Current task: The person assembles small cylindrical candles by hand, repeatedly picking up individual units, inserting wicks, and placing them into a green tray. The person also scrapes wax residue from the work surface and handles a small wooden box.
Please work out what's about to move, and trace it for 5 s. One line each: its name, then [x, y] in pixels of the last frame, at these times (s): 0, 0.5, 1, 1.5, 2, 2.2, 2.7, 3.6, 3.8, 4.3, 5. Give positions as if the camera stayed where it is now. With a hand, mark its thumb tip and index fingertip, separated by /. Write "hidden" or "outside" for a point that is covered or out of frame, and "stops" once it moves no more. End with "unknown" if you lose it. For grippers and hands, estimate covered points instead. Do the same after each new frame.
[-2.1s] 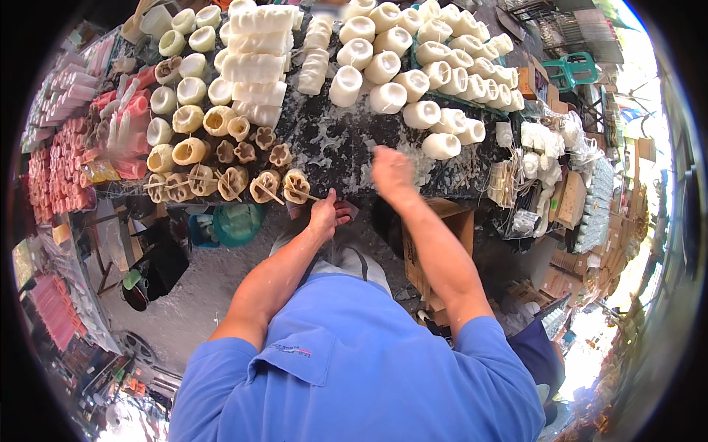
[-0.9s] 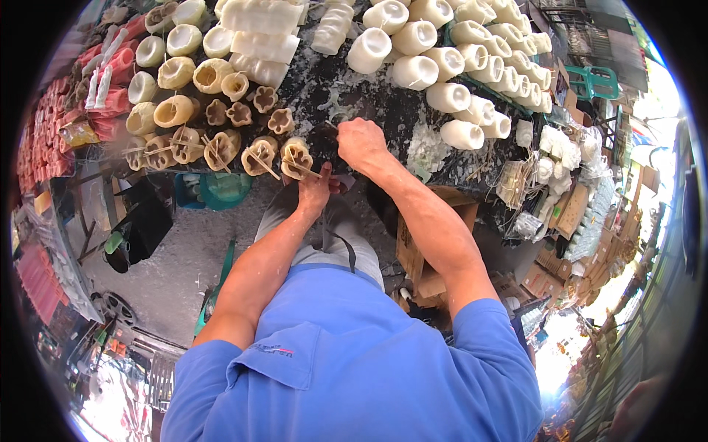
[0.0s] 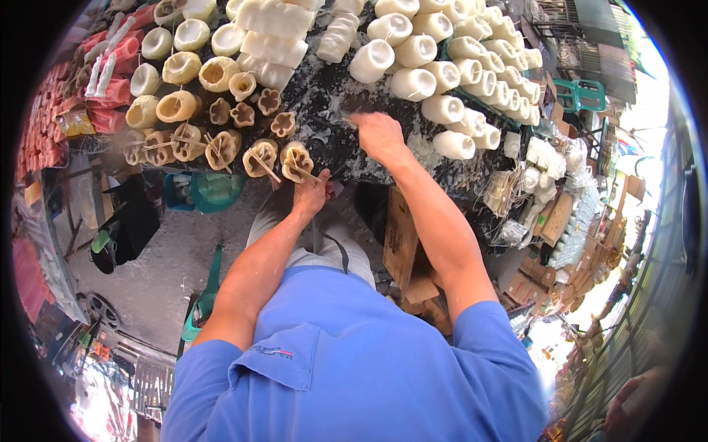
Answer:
flat metal scraper: [354, 119] [320, 156] [326, 136] [348, 122] [333, 112] [356, 117] [356, 116] [333, 122] [337, 119] [329, 113] [340, 108]
right hand: [360, 129]/[357, 124] [329, 165]/[326, 142] [334, 151]/[335, 126] [355, 137]/[354, 117] [350, 126]/[343, 102] [361, 129]/[359, 103] [367, 129]/[365, 111] [342, 131]/[357, 109] [333, 134]/[359, 115] [312, 122]/[347, 109] [323, 120]/[358, 111]

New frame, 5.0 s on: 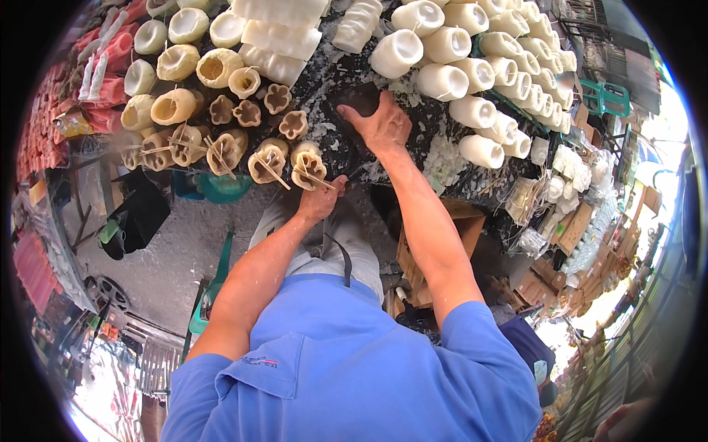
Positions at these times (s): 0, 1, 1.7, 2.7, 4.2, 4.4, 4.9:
flat metal scraper: [358, 103] [338, 128] [427, 136] [404, 208] [412, 196] [410, 211] [435, 226]
left hand: [347, 177]/[340, 192] [343, 176]/[338, 193] [341, 177]/[332, 191] [381, 175]/[384, 148] [411, 114]/[405, 82] [415, 159]/[418, 132] [436, 153]/[431, 121]
right hand: [339, 116]/[379, 107] [329, 145]/[359, 133] [418, 133]/[438, 143] [409, 199]/[412, 193] [417, 192]/[419, 183] [416, 208]/[416, 198] [439, 225]/[438, 218]

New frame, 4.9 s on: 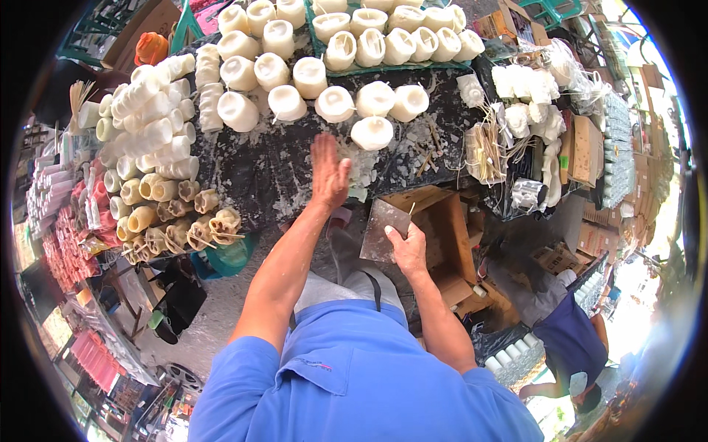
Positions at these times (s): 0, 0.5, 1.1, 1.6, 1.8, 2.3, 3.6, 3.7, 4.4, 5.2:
flat metal scraper: [383, 230] [408, 223] [430, 181] [439, 124] [439, 124] [439, 124] hidden hidden hidden hidden
white rubber candle mold with candle: [169, 69] [169, 69] [169, 69] [169, 69] [169, 69] [169, 69] [153, 82] [153, 100] [290, 173] [301, 172]
left hand: [348, 161]/[329, 135] [374, 151]/[335, 134] [353, 160]/[321, 140] [340, 193]/[350, 198] [336, 184]/[333, 176] [345, 171]/[332, 155] [142, 106]/[131, 70] [146, 136]/[131, 88] [282, 181]/[273, 167] [295, 180]/[280, 174]
right hand: [387, 228]/[388, 220] [415, 220]/[415, 213] [438, 171]/[439, 165] [361, 188]/[371, 172] [358, 178]/[371, 164] [366, 183]/[378, 163] [270, 209]/[276, 187] [257, 198]/[265, 180] [290, 167]/[295, 164] [302, 162]/[303, 167]

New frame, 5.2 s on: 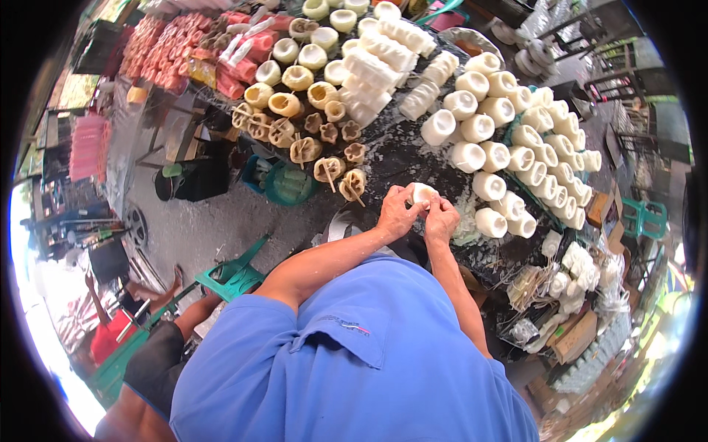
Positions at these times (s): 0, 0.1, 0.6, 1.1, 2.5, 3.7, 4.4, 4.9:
white rubber candle mold with candle: [421, 196] [422, 193] [421, 197] [417, 191] [414, 193] [429, 204] [400, 199] [397, 194]
left hand: [424, 202]/[414, 187] [419, 195]/[412, 182] [411, 186]/[412, 186] [407, 182]/[406, 180] [400, 185]/[397, 188] [418, 187]/[431, 178] [407, 178]/[422, 177] [422, 168]/[424, 176]
right hand: [433, 193]/[428, 195] [427, 193]/[427, 194] [434, 193]/[431, 198] [425, 194]/[425, 194] [427, 194]/[424, 198] [465, 210]/[457, 187] [442, 201]/[435, 188] [449, 200]/[436, 179]

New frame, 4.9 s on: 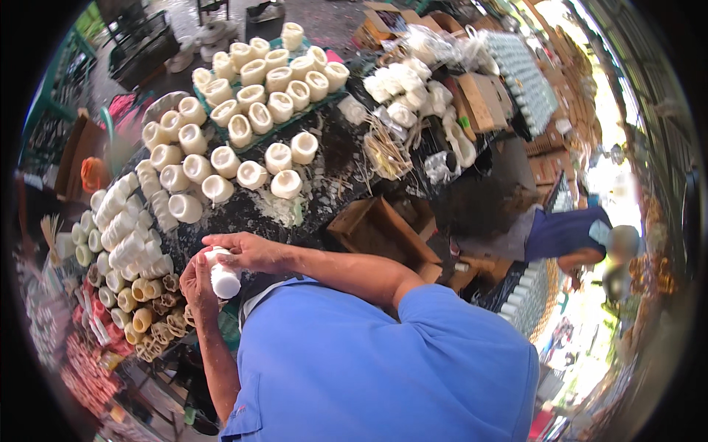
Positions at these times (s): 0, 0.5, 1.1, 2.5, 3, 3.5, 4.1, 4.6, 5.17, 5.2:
white rubber candle mold with candle: [222, 273] [204, 256] [215, 249] [205, 281] [201, 286] [203, 297] [192, 293] [194, 298] [208, 291] [208, 290]
left hand: [195, 255]/[208, 249] [184, 264]/[184, 246] [176, 246]/[193, 232] [194, 298]/[183, 267] [176, 301]/[176, 265] [194, 319]/[174, 277] [174, 310]/[167, 270] [171, 319]/[170, 272] [180, 303]/[181, 270] [180, 302]/[181, 270]
right hand: [217, 249]/[207, 245] [211, 237]/[202, 228] [227, 203]/[216, 214] [208, 274]/[192, 249] [210, 271]/[197, 251] [226, 310]/[191, 259] [223, 303]/[182, 258] [215, 304]/[188, 262] [212, 268]/[203, 257] [212, 265]/[204, 257]

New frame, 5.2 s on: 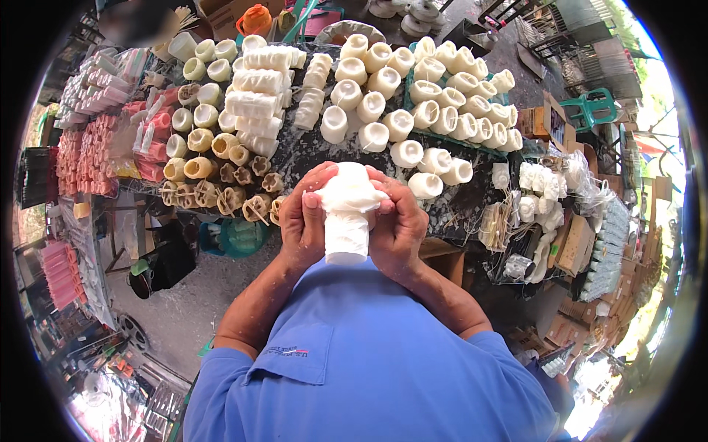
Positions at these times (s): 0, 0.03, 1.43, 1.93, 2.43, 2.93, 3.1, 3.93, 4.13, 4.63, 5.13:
white rubber candle mold with candle: [348, 211] [348, 210] [351, 202] [341, 199] [331, 213] [328, 207] [324, 207] [332, 203] [335, 206] [325, 199] [337, 208]
left hand: [312, 196]/[332, 170] [311, 195]/[332, 170] [315, 165]/[332, 167] [310, 157]/[327, 164] [318, 219]/[323, 172] [322, 247]/[312, 175] [327, 248]/[310, 173] [339, 243]/[315, 174] [339, 248]/[318, 184] [331, 238]/[303, 175] [338, 247]/[318, 193]
right hand: [378, 199]/[368, 182] [380, 197]/[369, 182] [388, 174]/[369, 178] [378, 171]/[361, 173] [349, 205]/[346, 186] [343, 205]/[344, 184] [342, 208]/[337, 174] [348, 215]/[348, 181] [349, 215]/[354, 188] [345, 210]/[346, 187] [350, 226]/[359, 210]

